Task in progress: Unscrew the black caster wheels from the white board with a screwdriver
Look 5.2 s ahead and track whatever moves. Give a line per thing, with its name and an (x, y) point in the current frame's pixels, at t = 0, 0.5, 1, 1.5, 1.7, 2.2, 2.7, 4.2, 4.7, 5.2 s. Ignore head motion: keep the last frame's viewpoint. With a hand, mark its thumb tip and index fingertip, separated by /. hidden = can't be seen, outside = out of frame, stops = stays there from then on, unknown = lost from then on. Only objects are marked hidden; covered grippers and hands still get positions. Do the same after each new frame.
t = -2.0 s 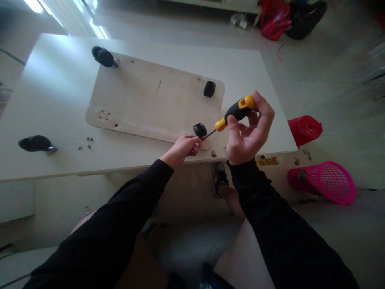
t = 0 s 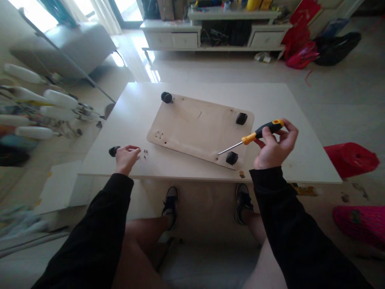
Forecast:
yellow and black screwdriver: (255, 136) (255, 133) (265, 132) (246, 139) (241, 141) (236, 144) stops
right hand: (262, 130)/(281, 122) (263, 129)/(282, 119) (270, 130)/(296, 115) (245, 139)/(264, 123) (240, 141)/(257, 125) (234, 145)/(246, 129) (234, 146)/(246, 130) (233, 146)/(247, 132) stops

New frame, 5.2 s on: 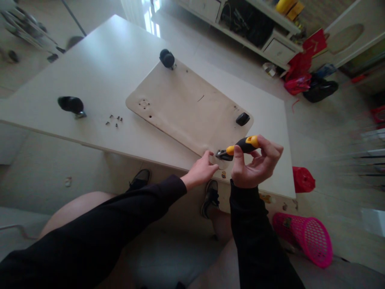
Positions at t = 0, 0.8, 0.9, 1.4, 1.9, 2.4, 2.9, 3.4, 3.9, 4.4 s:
left hand: (216, 166)/(214, 156) (215, 165)/(216, 157) (216, 165)/(216, 157) (216, 161)/(218, 157) (213, 163)/(216, 157) (213, 159)/(218, 155) (211, 156)/(217, 156) stops
right hand: (233, 148)/(256, 138) (235, 155)/(249, 139) (233, 152)/(249, 140) (236, 150)/(252, 138) (239, 148)/(252, 137) (241, 149)/(254, 137) (235, 147)/(254, 136) (236, 148)/(252, 137) (239, 147)/(255, 136) (239, 150)/(257, 136)

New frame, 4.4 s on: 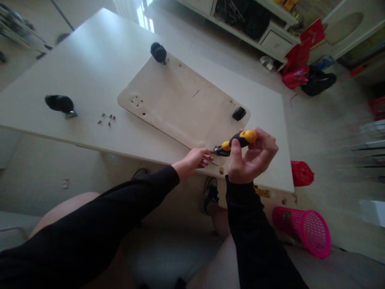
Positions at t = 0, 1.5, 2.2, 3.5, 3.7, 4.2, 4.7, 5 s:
yellow and black screwdriver: (233, 142) (232, 139) (233, 137) (232, 138) (232, 138) (234, 137) (234, 137) (234, 134)
right hand: (234, 144)/(253, 130) (225, 141)/(249, 126) (229, 142)/(253, 125) (233, 146)/(252, 124) (230, 145)/(249, 126) (226, 142)/(246, 125) (227, 139)/(249, 122) (230, 139)/(247, 120)

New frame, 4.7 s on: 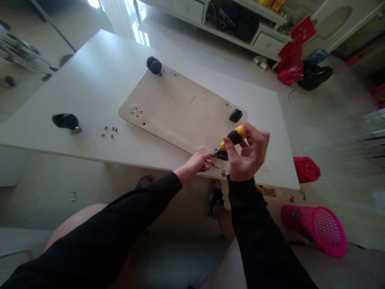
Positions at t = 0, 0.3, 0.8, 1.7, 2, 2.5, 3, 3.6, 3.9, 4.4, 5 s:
yellow and black screwdriver: (231, 140) (231, 137) (231, 139) (231, 137) (233, 137) (237, 136) (246, 136) (258, 136) (257, 135) (250, 135) (252, 145)
small metal screw: hidden hidden hidden hidden hidden (214, 153) (216, 152) (189, 137) (117, 124) (108, 130) hidden
left hand: (211, 156)/(215, 157) (212, 156)/(215, 157) (212, 155)/(214, 158) (212, 155)/(215, 156) (213, 154)/(215, 156) (214, 160)/(216, 156) (214, 157)/(215, 158) (187, 137)/(188, 137) (118, 125)/(118, 125) (109, 130)/(107, 129) (195, 173)/(194, 169)
right hand: (225, 142)/(243, 125) (227, 142)/(242, 123) (225, 143)/(242, 124) (232, 144)/(250, 122) (236, 145)/(256, 123) (238, 144)/(259, 125) (247, 142)/(271, 124) (256, 140)/(285, 122) (249, 141)/(281, 124) (249, 139)/(274, 123) (253, 145)/(268, 132)

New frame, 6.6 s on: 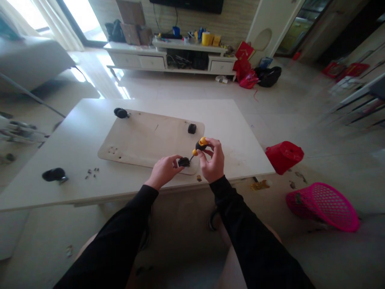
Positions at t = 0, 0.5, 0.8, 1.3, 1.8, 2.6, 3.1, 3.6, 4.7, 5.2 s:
right hand: (199, 151)/(203, 140) (193, 153)/(198, 144) (198, 150)/(199, 142) (198, 148)/(199, 142) (201, 147)/(198, 140) (200, 147)/(200, 141) (201, 148)/(200, 139) (197, 149)/(199, 138) (199, 152)/(193, 137) (197, 150)/(195, 138)

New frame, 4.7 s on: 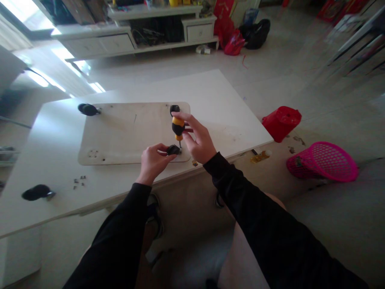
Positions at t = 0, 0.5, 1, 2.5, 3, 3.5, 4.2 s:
yellow and black screwdriver: (178, 130) (180, 129) (181, 128) (176, 130) (186, 125) (185, 126) (182, 127)
right hand: (183, 134)/(171, 116) (181, 132)/(173, 117) (180, 131)/(175, 115) (181, 133)/(167, 119) (188, 127)/(183, 108) (187, 128)/(182, 110) (184, 130)/(179, 113)

